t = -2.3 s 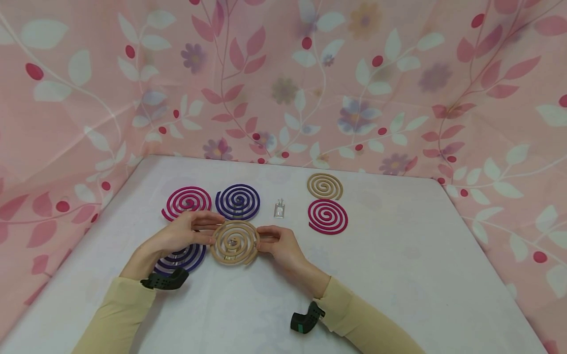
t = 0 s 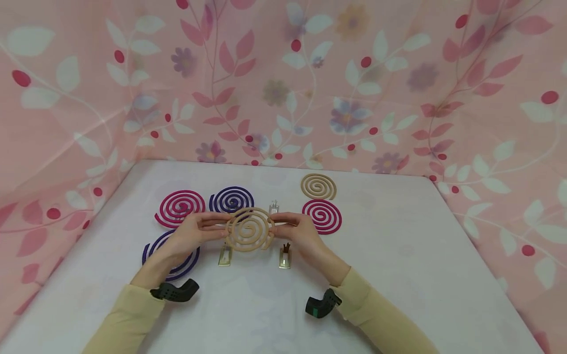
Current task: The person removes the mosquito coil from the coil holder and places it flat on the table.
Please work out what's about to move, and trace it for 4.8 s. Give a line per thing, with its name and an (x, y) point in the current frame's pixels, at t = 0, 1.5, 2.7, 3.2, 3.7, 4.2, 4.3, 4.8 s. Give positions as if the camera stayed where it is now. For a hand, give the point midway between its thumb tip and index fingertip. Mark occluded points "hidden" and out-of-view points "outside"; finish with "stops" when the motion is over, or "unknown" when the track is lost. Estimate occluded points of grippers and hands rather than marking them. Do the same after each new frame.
beige mosquito coil: (250, 229) (299, 233) (322, 238) (324, 245) (326, 249) (327, 250) (327, 251) (327, 256)
left hand: (226, 226) (276, 230) (302, 231) (301, 237) (301, 242) stops
right hand: (268, 225) (316, 227) (342, 231) (342, 237) (344, 240) stops

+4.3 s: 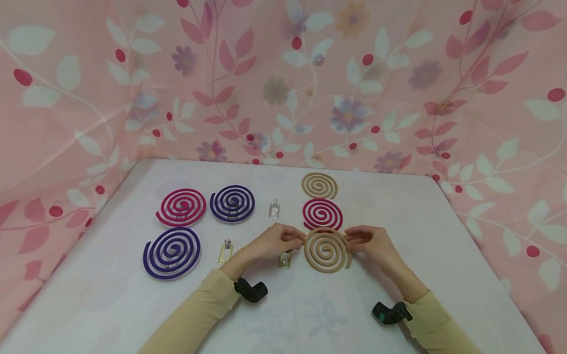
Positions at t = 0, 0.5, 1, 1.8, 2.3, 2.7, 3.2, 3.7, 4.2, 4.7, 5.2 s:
left hand: (302, 243) (302, 244) (302, 245) (303, 244) (301, 243) (281, 226) (230, 195) (204, 189) (202, 192) (203, 194) (207, 197)
right hand: (345, 241) (344, 241) (344, 239) (343, 237) (343, 237) (340, 222) (308, 195) (270, 176) (253, 189) (246, 201) (247, 204)

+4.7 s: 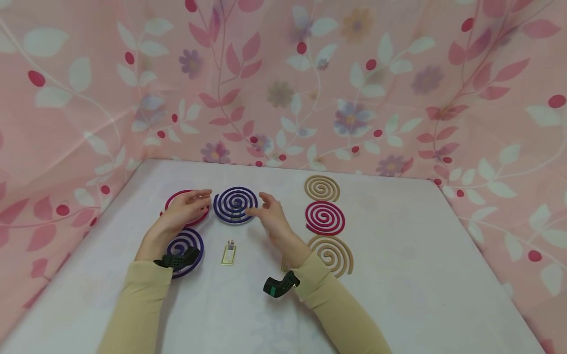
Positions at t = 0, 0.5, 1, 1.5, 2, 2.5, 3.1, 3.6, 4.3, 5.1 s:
purple mosquito coil: (236, 205) (236, 205) (236, 205) (236, 204) (236, 202) (236, 199) (237, 197) (240, 196) (245, 193) (256, 188)
left hand: (207, 195) (211, 198) (211, 198) (211, 197) (210, 197) (210, 194) (210, 192) (213, 192) (219, 191) (231, 190)
right hand: (250, 202) (251, 205) (250, 205) (250, 203) (251, 202) (253, 201) (254, 200) (257, 198) (263, 194) (275, 188)

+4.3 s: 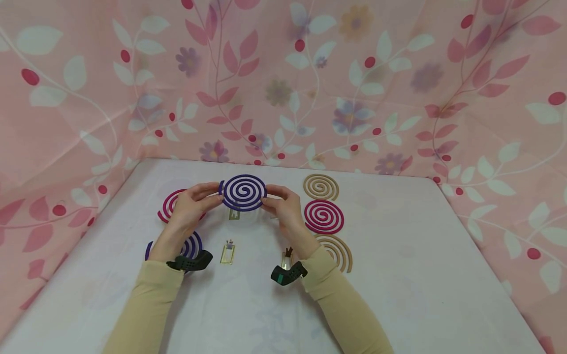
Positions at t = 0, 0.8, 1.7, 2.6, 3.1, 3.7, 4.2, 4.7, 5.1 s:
purple mosquito coil: (244, 193) (254, 187) (295, 177) (329, 175) (339, 180) (342, 185) (349, 189) (357, 191) (361, 192)
left hand: (218, 190) (230, 189) (273, 181) (308, 178) (319, 182) (324, 189) (330, 194) (339, 196) (344, 196)
right hand: (261, 193) (274, 187) (316, 176) (349, 173) (359, 176) (363, 184) (370, 187) (376, 190) (381, 191)

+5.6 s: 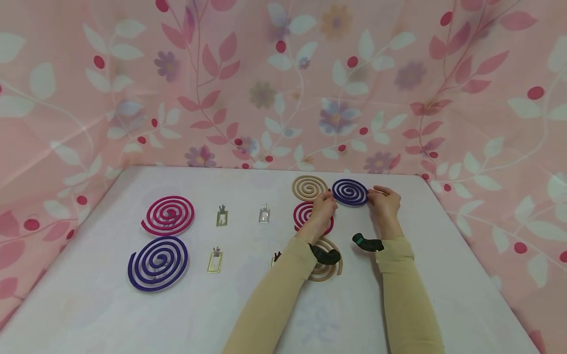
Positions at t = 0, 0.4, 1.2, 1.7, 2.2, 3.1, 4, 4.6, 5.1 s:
left hand: (334, 200) (334, 199) (334, 198) (333, 198) (332, 195) (273, 211) (176, 220) (130, 228) (130, 245)
right hand: (371, 191) (369, 189) (367, 189) (367, 188) (358, 178) (302, 177) (258, 203) (205, 214) (183, 245)

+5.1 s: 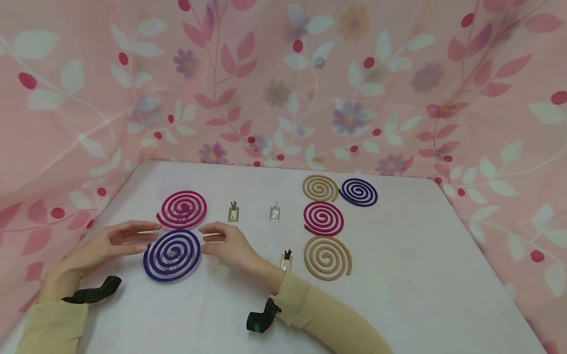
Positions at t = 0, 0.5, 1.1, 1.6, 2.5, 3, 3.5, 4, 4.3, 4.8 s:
purple mosquito coil: (173, 256) (173, 256) (171, 256) (171, 254) (178, 246) (188, 235) (198, 227) (205, 221) (214, 219) (241, 219)
left hand: (146, 237) (146, 245) (148, 249) (147, 249) (152, 240) (160, 233) (171, 226) (177, 221) (187, 217) (213, 217)
right hand: (197, 239) (189, 257) (189, 258) (190, 257) (197, 247) (206, 234) (216, 223) (221, 216) (233, 214) (259, 214)

